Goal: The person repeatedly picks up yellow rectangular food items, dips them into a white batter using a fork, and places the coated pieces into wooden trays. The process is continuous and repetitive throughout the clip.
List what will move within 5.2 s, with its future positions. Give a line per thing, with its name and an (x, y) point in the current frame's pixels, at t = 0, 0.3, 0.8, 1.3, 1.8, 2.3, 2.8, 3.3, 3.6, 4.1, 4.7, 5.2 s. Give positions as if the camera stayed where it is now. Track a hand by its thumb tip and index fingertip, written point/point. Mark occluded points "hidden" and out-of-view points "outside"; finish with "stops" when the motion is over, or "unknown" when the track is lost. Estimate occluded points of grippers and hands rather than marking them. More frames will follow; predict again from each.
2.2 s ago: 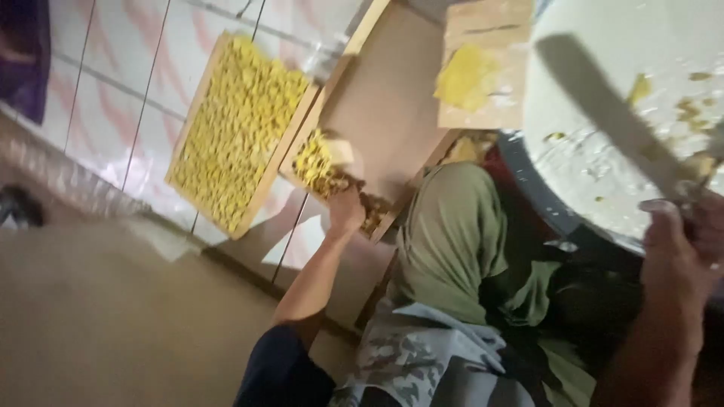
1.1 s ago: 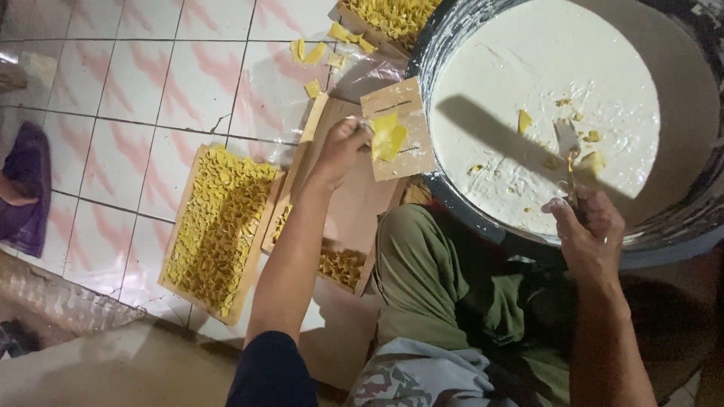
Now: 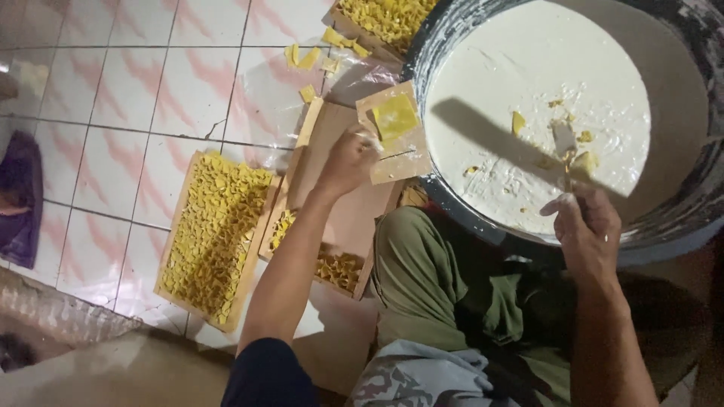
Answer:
metal fork: (568, 167) (549, 170) (505, 208) (504, 189) (533, 170) (601, 162) (562, 170) (586, 150) (609, 139) (606, 161) (595, 154) (566, 136)
yellow square wrapper: (377, 150) (375, 154) (420, 149) (421, 144) (499, 140) (522, 160) (497, 143) (511, 160) (530, 180) (546, 185) (532, 193) (399, 226)
left hand: (378, 146)/(377, 159) (351, 135)/(370, 131) (413, 122)/(419, 126) (405, 124)/(411, 127) (467, 126)/(485, 132) (505, 136)/(510, 146) (477, 127)/(487, 134) (498, 137)/(508, 144) (511, 163)/(516, 175) (541, 185)/(541, 180) (525, 190)/(525, 188) (476, 176)/(489, 184)
right hand: (563, 197)/(562, 195) (561, 201)/(549, 185) (519, 223)/(508, 210) (534, 207)/(519, 197) (539, 207)/(546, 186) (575, 192)/(590, 172) (571, 206)/(563, 201) (555, 178)/(570, 158) (563, 174)/(579, 172) (557, 179)/(575, 163) (547, 189)/(585, 146) (532, 189)/(566, 151)

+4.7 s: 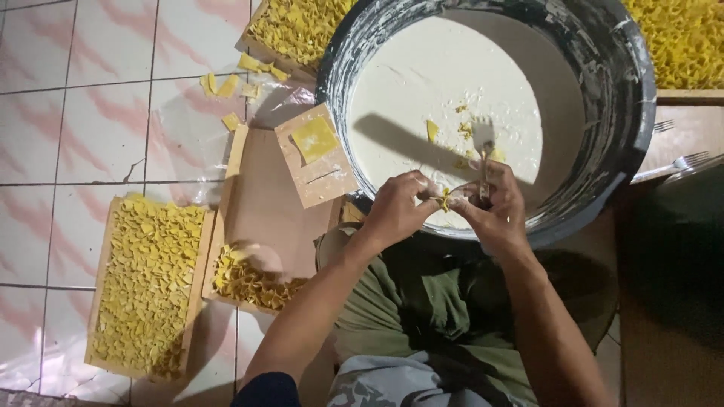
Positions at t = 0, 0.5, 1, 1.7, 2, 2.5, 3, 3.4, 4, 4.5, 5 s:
metal fork: (484, 162) (459, 148) (460, 156) (461, 167) (462, 171) (461, 172) (400, 145) (345, 124) (467, 187) (435, 213) (426, 197)
yellow square wrapper: (445, 200) (331, 250) (257, 283) (261, 287) hidden hidden hidden hidden hidden hidden hidden
yellow square wrapper: (315, 140) (315, 140) (315, 140) (315, 140) (315, 140) (320, 134) (320, 151) (270, 150) (360, 158) (354, 140) (339, 157)
left hand: (436, 200)/(436, 198) (389, 194)/(403, 200) (258, 282)/(251, 272) (273, 299)/(275, 301) (273, 230)/(274, 219) (317, 147)/(313, 153) (311, 160)/(311, 169) (257, 153)/(254, 152) (352, 166)/(347, 137) (344, 136)/(342, 145) (314, 148)/(322, 153)
right hand: (451, 197)/(475, 155) (441, 198)/(461, 161) (473, 200)/(476, 209) (468, 200)/(471, 204) (449, 202)/(458, 192) (450, 205)/(455, 192) (392, 168)/(391, 163) (343, 146)/(347, 141) (466, 197)/(454, 188) (457, 232)/(445, 220) (453, 212)/(439, 207)

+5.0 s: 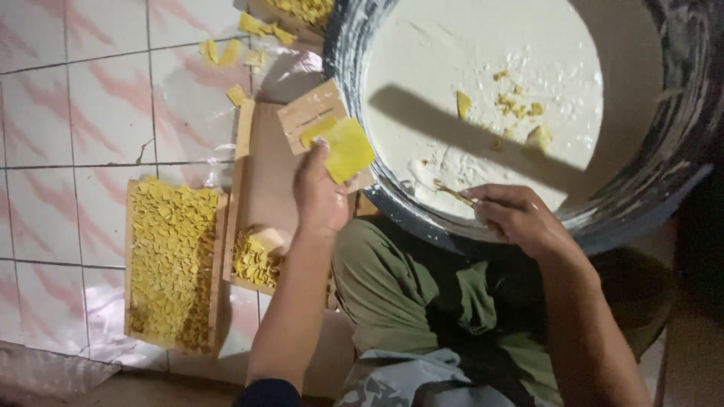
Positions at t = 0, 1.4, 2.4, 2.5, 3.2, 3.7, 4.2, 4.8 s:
metal fork: (450, 191) (531, 142) (516, 135) (502, 130) hidden hidden (475, 150) (483, 156)
yellow square wrapper: (347, 149) (465, 189) (465, 197) (457, 197) (268, 259) (273, 261) hidden hidden
left hand: (317, 141)/(327, 145) (442, 172)/(454, 176) (459, 191)/(456, 169) (453, 191)/(471, 160) (265, 256)/(268, 250) (279, 273)/(286, 266) (276, 233)/(271, 220) (320, 143)/(325, 140)
right hand: (481, 210)/(465, 202) (490, 187)/(498, 176) (471, 195)/(501, 156) (464, 191)/(494, 154) (501, 178)/(498, 181) (500, 185)/(496, 188) (469, 190)/(483, 185) (492, 185)/(484, 166)

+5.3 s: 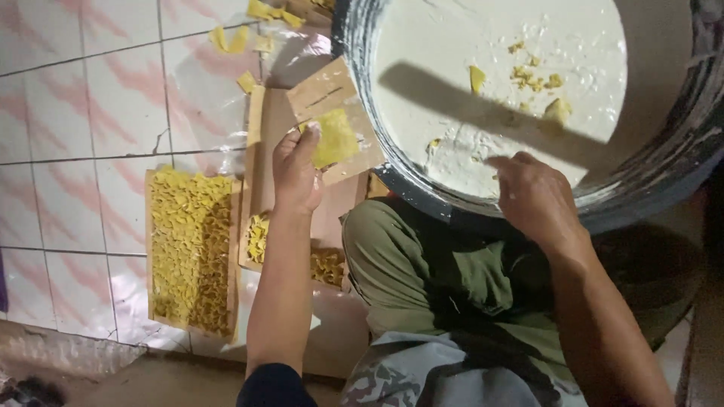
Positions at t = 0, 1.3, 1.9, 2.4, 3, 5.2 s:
metal fork: (493, 159) (470, 140) (551, 136) (561, 103) (581, 111) hidden
yellow square wrapper: (331, 137) (454, 111) (463, 134) (502, 156) (506, 169) (281, 240)
left hand: (309, 126)/(313, 128) (412, 121)/(427, 122) (440, 116)/(448, 126) (480, 174)/(471, 151) (500, 171)/(499, 173) (278, 245)/(288, 243)
right hand: (502, 173)/(487, 162) (478, 177)/(483, 150) (533, 169)/(542, 146) (527, 155)/(533, 150) (520, 167)/(547, 129) (537, 165)/(538, 167)

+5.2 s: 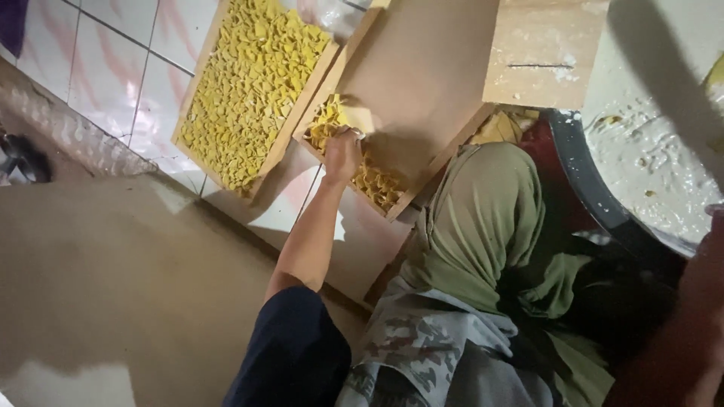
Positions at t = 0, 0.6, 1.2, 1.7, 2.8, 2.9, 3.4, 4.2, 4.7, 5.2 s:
bunch of yellow wrappers: (503, 127) (503, 127) (503, 127) (502, 118) (637, 7) (620, 36) (638, 38) outside stops
yellow square wrapper: hidden hidden hidden hidden hidden hidden hidden (555, 20) (570, 30) (568, 29)
left hand: (349, 138)/(360, 142) (398, 129)/(404, 112) (496, 181)/(512, 168) (525, 141)/(515, 115) (521, 36)/outside (534, 80)/(574, 38) (532, 46)/(540, 7) (532, 16)/outside (546, 74)/(556, 37) (544, 71)/(537, 58)
right hand: (718, 211)/(709, 212) outside outside outside outside/(719, 233) outside/(719, 234) outside/(721, 220) outside (718, 170)/(689, 187) (701, 153)/(685, 166)

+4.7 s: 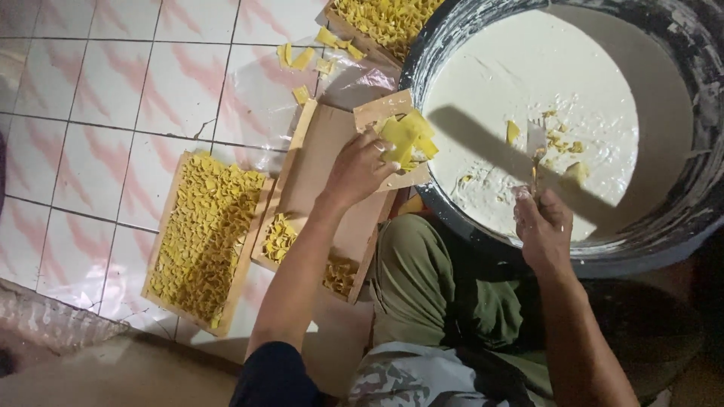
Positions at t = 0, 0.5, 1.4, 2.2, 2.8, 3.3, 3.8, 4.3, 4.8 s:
metal fork: (535, 165) (515, 159) (440, 106) (425, 113) (436, 107) (426, 110) (428, 110) (454, 108) (434, 109)
yellow square wrapper: (398, 141) (398, 141) (381, 136) (399, 147) (400, 149) (405, 159) (405, 165) (406, 157) (394, 151)
left hand: (398, 167)/(393, 147) (396, 166)/(390, 160) (356, 131)/(363, 125) (394, 155)/(400, 147) (376, 130)/(379, 124) (398, 155)/(396, 144) (396, 153)/(396, 146) (395, 151)/(396, 145) (372, 146)/(376, 142)
right hand: (523, 192)/(516, 206) (502, 186)/(499, 196) (423, 150)/(425, 146) (410, 148)/(412, 158) (410, 149)/(417, 148) (407, 150)/(407, 153) (409, 148)/(405, 152) (424, 151)/(426, 147) (417, 147)/(416, 150)

